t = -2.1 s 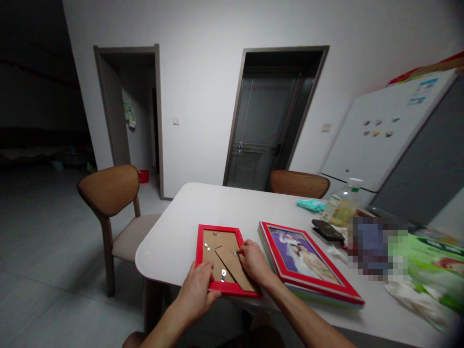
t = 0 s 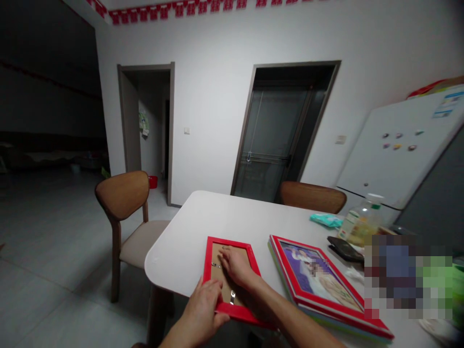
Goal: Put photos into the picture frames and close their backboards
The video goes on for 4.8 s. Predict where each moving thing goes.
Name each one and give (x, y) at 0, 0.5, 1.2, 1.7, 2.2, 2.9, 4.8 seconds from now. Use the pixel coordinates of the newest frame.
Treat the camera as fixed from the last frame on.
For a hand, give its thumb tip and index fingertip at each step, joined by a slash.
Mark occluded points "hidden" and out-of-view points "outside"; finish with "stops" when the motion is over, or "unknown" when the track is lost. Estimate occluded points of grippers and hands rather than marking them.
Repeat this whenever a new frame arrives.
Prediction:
red picture frame: (234, 278) (231, 276) (234, 252) (323, 262) (322, 274) (238, 221) (237, 222)
red-dress couple photo with white backing: hidden hidden (240, 242) (322, 261) (322, 271) (238, 219) (237, 220)
red picture frame: (319, 278) (319, 278) (319, 278) (319, 278) (328, 308) (238, 237) (237, 222)
light blue picture frame: (326, 320) (326, 320) (326, 320) (326, 320) (324, 313) (237, 242) hidden
green picture frame: (328, 327) (328, 327) (328, 327) (328, 327) (327, 318) (238, 245) (246, 241)
left hand: (226, 320)/(225, 285) (226, 323)/(226, 284) (242, 251)/(239, 245) (303, 280)/(289, 259) (311, 303)/(296, 276) (225, 240)/(225, 228) (227, 234)/(229, 243)
right hand: (222, 256)/(219, 259) (225, 243)/(229, 247) (251, 258)/(244, 253) (345, 266)/(332, 253) (358, 286)/(344, 281) (254, 230)/(248, 227) (240, 244)/(236, 238)

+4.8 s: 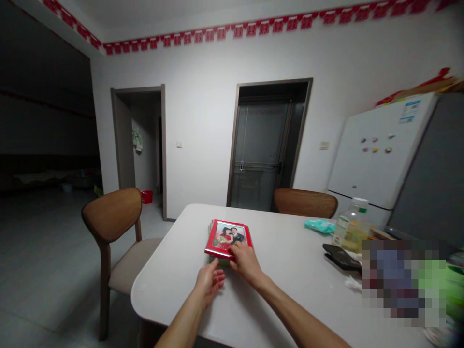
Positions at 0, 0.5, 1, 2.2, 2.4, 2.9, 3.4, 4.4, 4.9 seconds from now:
red picture frame: (229, 238) (248, 280) (242, 324) (236, 304) stops
brown backboard with stand: hidden (247, 282) (243, 326) (234, 302) (235, 305) (235, 303) (230, 305) stops
left hand: (218, 253)/(221, 263) (251, 323)/(253, 290) unknown
right hand: (233, 262)/(229, 256) (278, 258)/(259, 249) (265, 303)/(252, 292) (256, 298)/(248, 292) (256, 298)/(249, 294) (256, 296)/(250, 296) (232, 271)/(230, 274) (216, 283)/(215, 282) (230, 326)/(226, 322)

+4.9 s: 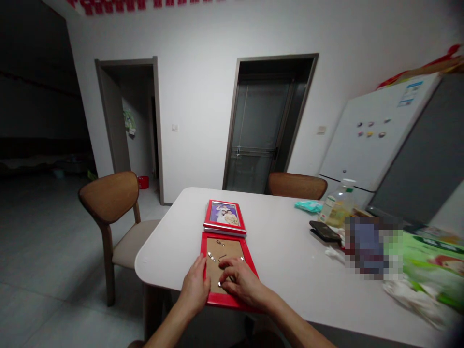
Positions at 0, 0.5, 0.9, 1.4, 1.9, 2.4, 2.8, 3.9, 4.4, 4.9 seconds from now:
red picture frame: (228, 269) (232, 269) (238, 270) (231, 270) (235, 269) (238, 271) (245, 277) stops
brown backboard with stand: (226, 266) (227, 265) (207, 255) (173, 261) stops
red-dress couple photo with white backing: hidden hidden (235, 250) (230, 268) (234, 267) (229, 259) (202, 266) (208, 269) (231, 260) (246, 272)
left hand: (208, 278)/(210, 257) (211, 274)/(209, 256) (197, 257)/(197, 254) (167, 253)/(165, 259) (228, 290)/(221, 259) (234, 289)/(239, 264) (186, 276)/(180, 258) (199, 287)/(213, 270) (219, 265)/(223, 261) (227, 293)/(227, 270)
right hand: (225, 287)/(221, 284) (235, 269)/(228, 253) (215, 263)/(211, 249) (253, 266)/(250, 250) (254, 258)/(256, 246) (250, 256)/(253, 242) (263, 264)/(260, 256) (262, 264)/(260, 255) (249, 259)/(245, 254) (260, 261)/(252, 254)

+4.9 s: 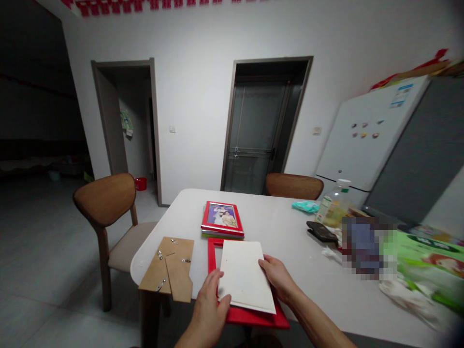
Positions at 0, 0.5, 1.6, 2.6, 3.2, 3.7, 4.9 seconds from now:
red picture frame: (242, 281) (242, 281) (242, 281) (233, 274) (229, 271) (231, 271) (229, 275)
brown backboard with stand: (170, 266) (170, 266) (169, 262) (232, 271) (228, 269) (229, 269) hidden
red-dress couple photo with white backing: (244, 275) (237, 272) (234, 273) hidden hidden hidden hidden
left hand: (225, 297)/(224, 273) (234, 327)/(233, 285) (157, 290)/(163, 269) (233, 321)/(228, 289) (227, 316)/(221, 295) (223, 317)/(220, 300) (222, 322)/(221, 289)
right hand: (257, 263)/(249, 256) (248, 258)/(245, 260) (177, 289)/(177, 268) (250, 295)/(240, 280) (235, 307)/(227, 302) (247, 269)/(243, 270) unknown

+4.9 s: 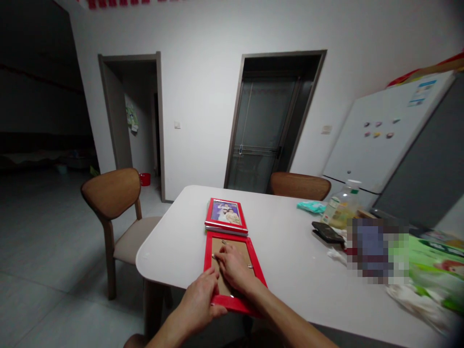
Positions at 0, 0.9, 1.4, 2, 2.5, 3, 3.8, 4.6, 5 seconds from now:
red picture frame: (233, 270) (234, 271) (233, 272) (235, 275) (259, 250) (297, 258) (305, 270) stops
brown backboard with stand: hidden (233, 269) (231, 271) (234, 273) (253, 249) hidden hidden hidden hidden
red-dress couple photo with white backing: hidden hidden hidden hidden hidden (297, 257) (305, 269) stops
red picture frame: (226, 214) (226, 214) (226, 214) (226, 214) (226, 214) (226, 214) (226, 214) (227, 228) (238, 271)
left hand: (225, 315)/(224, 284) (224, 314)/(225, 275) (224, 319)/(222, 294) (234, 331)/(231, 288) (262, 288)/(260, 269) (280, 275)/(271, 251) (234, 250)/(225, 240) (225, 255)/(225, 241) (249, 312)/(263, 296)

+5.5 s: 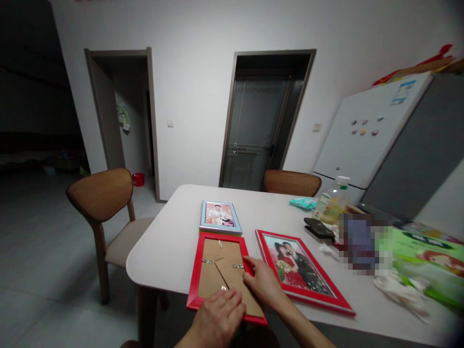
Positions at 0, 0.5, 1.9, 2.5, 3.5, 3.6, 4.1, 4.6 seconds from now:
purple wedding photo: hidden hidden hidden hidden (227, 272) (227, 272) (225, 263) (192, 260)
brown backboard with stand: (226, 275) hidden (220, 276) (221, 271) (169, 260) (168, 260) (160, 262) (160, 262)
left hand: (240, 319)/(253, 308) (215, 319)/(213, 291) (217, 322)/(212, 285) (215, 320)/(215, 285) (155, 261)/(156, 252) (154, 262)/(154, 251) (244, 301)/(239, 267) (179, 271)/(177, 252)

